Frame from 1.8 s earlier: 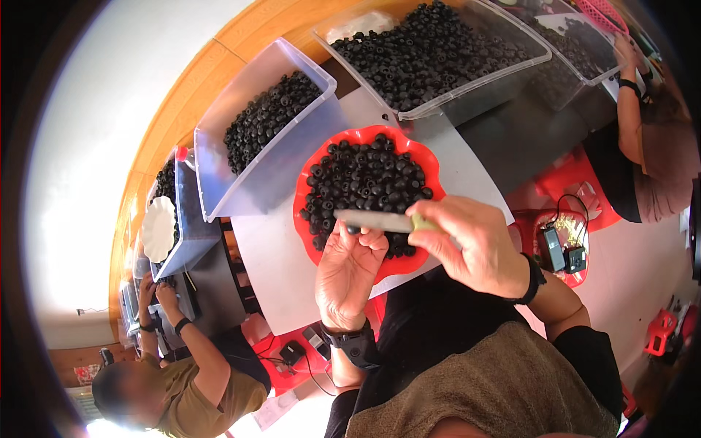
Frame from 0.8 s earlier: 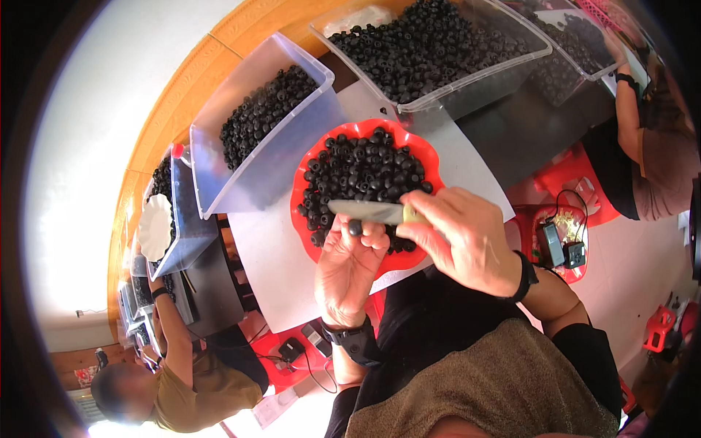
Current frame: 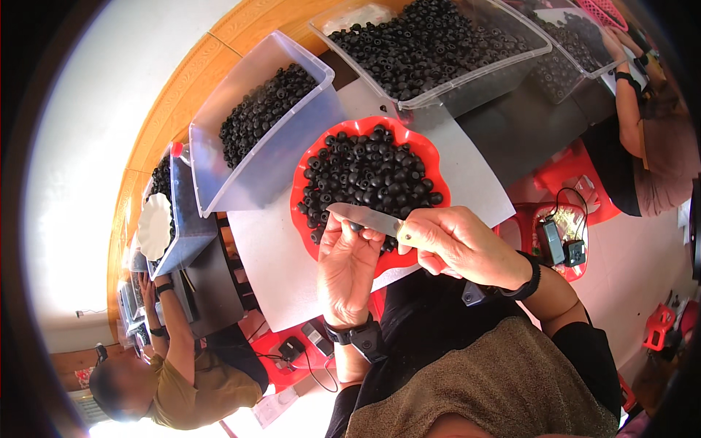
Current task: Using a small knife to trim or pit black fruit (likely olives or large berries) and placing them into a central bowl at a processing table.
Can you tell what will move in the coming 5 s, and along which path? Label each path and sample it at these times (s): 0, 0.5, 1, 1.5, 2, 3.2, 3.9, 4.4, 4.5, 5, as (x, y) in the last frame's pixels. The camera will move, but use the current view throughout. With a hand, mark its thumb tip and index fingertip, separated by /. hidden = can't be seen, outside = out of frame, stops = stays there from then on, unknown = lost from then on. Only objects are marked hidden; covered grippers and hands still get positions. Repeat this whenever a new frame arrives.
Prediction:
small knife with pale yellow handle: (390, 226) (390, 208) (392, 217) (393, 217) (396, 216) (455, 188) (408, 233) hidden hidden hidden
small black olive-like piece: (356, 224) (361, 219) (363, 218) (367, 221) (369, 215) hidden hidden hidden hidden hidden
left hand: (345, 232)/(340, 210) (352, 224)/(354, 213) (350, 217)/(351, 201) (350, 215)/(353, 210) (350, 211)/(355, 204) (359, 153)/(353, 141) (337, 214)/(340, 198) (363, 212)/(366, 196) (367, 216)/(370, 199) (380, 245)/(384, 223)
right hand: (409, 226)/(411, 255) (417, 208)/(415, 241) (413, 215)/(413, 244) (416, 216)/(416, 245) (414, 225)/(423, 228) (474, 194)/(462, 221) (394, 267)/(398, 234) (381, 289)/(375, 263) (381, 300)/(373, 275) (389, 333)/(377, 306)

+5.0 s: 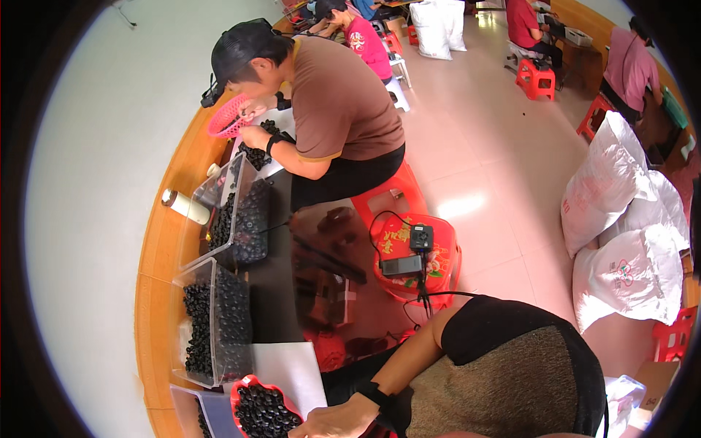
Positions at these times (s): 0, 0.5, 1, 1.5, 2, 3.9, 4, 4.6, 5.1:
small knife with pale yellow handle: hidden hidden hidden (226, 391) (256, 424) stops
small black olive-like piece: hidden hidden hidden (239, 419) (242, 432) (249, 433) (249, 433) (250, 434) outside
left hand: (288, 433)/(277, 424) (283, 432)/(270, 421) (258, 406)/(250, 393) (237, 424)/(235, 412) outside/(239, 428) outside/(249, 436) outside/(248, 436) outside/(250, 437) outside
right hand: outside outside outside (242, 407)/(235, 398) (268, 420)/(243, 414) stops

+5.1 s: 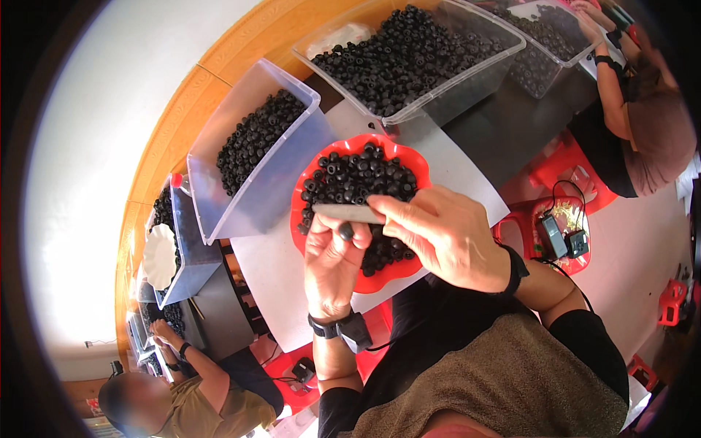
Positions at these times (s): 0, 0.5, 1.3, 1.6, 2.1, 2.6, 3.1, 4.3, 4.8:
small knife with pale yellow handle: (376, 216) (377, 227) (415, 187) (417, 185) (389, 230) (378, 244) (367, 201) (387, 212) (386, 225)
small black olive-like piece: (345, 231) (341, 216) hidden hidden hidden hidden hidden hidden hidden
small black olive-like piece: hidden hidden hidden hidden (341, 221) (342, 234) (361, 247) (348, 239) (361, 237)
left hand: (340, 239)/(338, 227) (337, 229)/(335, 213) (327, 178)/(328, 163) (333, 176)/(334, 161) (326, 228)/(335, 209) (332, 248)/(333, 230) (344, 247)/(350, 241) (340, 241)/(342, 237) (351, 242)/(354, 233)
right hand: (395, 229)/(383, 202) (395, 238)/(384, 212) (438, 205)/(433, 177) (442, 203)/(437, 175) (405, 240)/(395, 213) (393, 255)/(380, 227) (387, 219)/(376, 194) (404, 226)/(396, 201) (404, 238)/(394, 211)

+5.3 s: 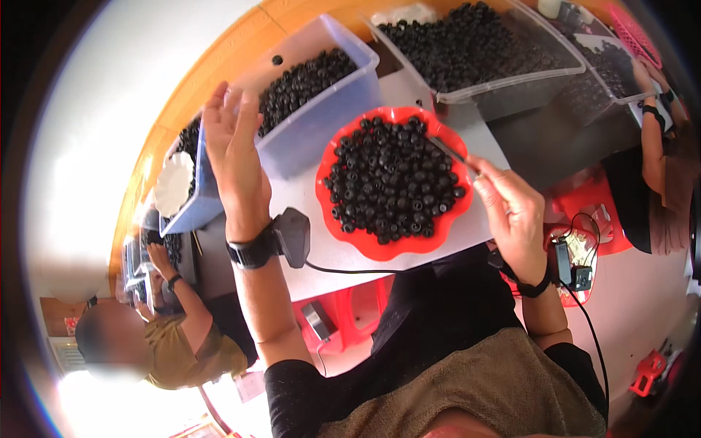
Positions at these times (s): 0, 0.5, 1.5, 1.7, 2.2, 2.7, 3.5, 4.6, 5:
small knife with pale yellow handle: (460, 160) (501, 171) (521, 160) (532, 163) (541, 161) (533, 160) (525, 161) (503, 160) (450, 203)
small black olive-like piece: hidden hidden hidden hidden hidden hidden hidden (365, 185) (360, 216)
left hand: (248, 101)/(239, 86) (413, 284)/(412, 275) (402, 287)/(373, 253) (410, 299)/(387, 262) (414, 299)/(394, 257) (349, 262)/(316, 240) (334, 252)/(311, 228) (360, 190)/(365, 173) (350, 217)/(357, 198)
right hand: (480, 181)/(478, 159) (504, 177)/(499, 159) (509, 168)/(511, 170) (521, 172)/(522, 160) (529, 170)/(527, 162) (523, 167)/(521, 177) (510, 172)/(511, 157) (493, 174)/(502, 187) (460, 224)/(461, 213)

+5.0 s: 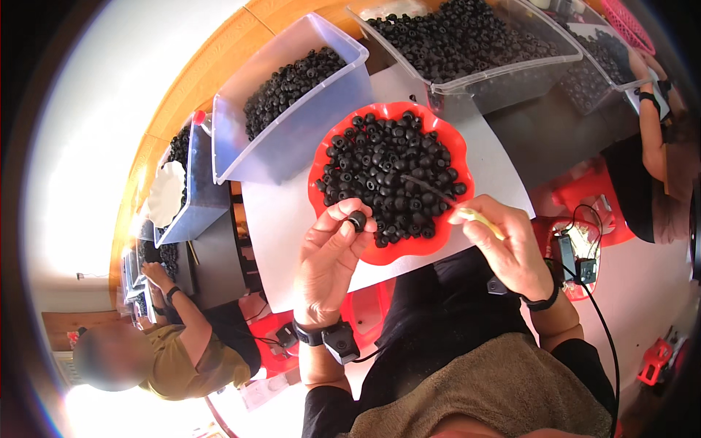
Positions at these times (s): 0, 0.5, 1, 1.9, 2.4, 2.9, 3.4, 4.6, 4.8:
small knife with pale yellow handle: (450, 201) (398, 251) (393, 246) (399, 237) (400, 235) (400, 241) (405, 231) (511, 160) (506, 151)
small black olive-like piece: (356, 220) (357, 230) (359, 229) (355, 223) (356, 224) (356, 225) (365, 233) hidden hidden
left hand: (345, 222)/(352, 201) (344, 247)/(347, 216) (348, 244)/(350, 219) (344, 236)/(349, 219) (346, 239)/(349, 218) (346, 240)/(348, 221) (352, 235)/(352, 224) outside outside
right hand: (462, 223)/(462, 212) (415, 266)/(414, 229) (411, 261)/(408, 224) (415, 250)/(414, 215) (417, 252)/(417, 215) (417, 257)/(415, 220) (423, 245)/(423, 211) (510, 171)/(509, 162) (513, 159)/(506, 163)

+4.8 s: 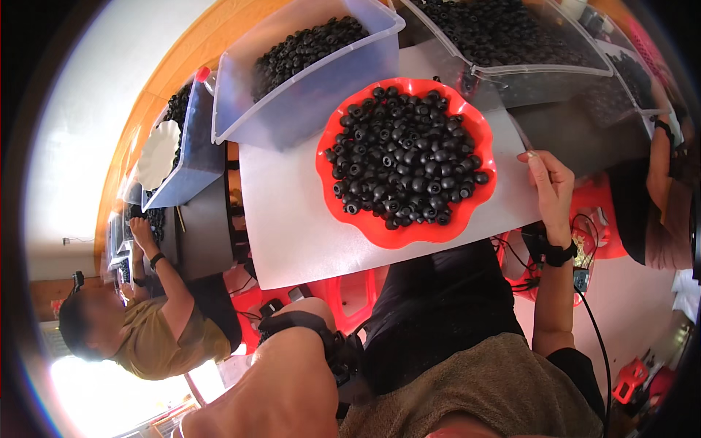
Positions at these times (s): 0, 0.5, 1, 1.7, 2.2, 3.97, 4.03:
small knife with pale yellow handle: (526, 149) (527, 149) (520, 151) (435, 203) (411, 213) (416, 208) (422, 192)
small black olive-like piece: hidden hidden hidden (410, 192) (420, 199) (388, 189) (399, 205)
left hand: outside (325, 115)/(329, 138) (358, 124)/(354, 109) (385, 182)/(419, 196) (406, 199)/(415, 187) (378, 194)/(382, 190) (387, 195)/(391, 194)
right hand: (532, 158)/(524, 161) (524, 159)/(524, 168) (519, 159)/(522, 167) (447, 220)/(454, 178) (428, 219)/(427, 187) (432, 223)/(440, 186) (432, 212)/(442, 177)

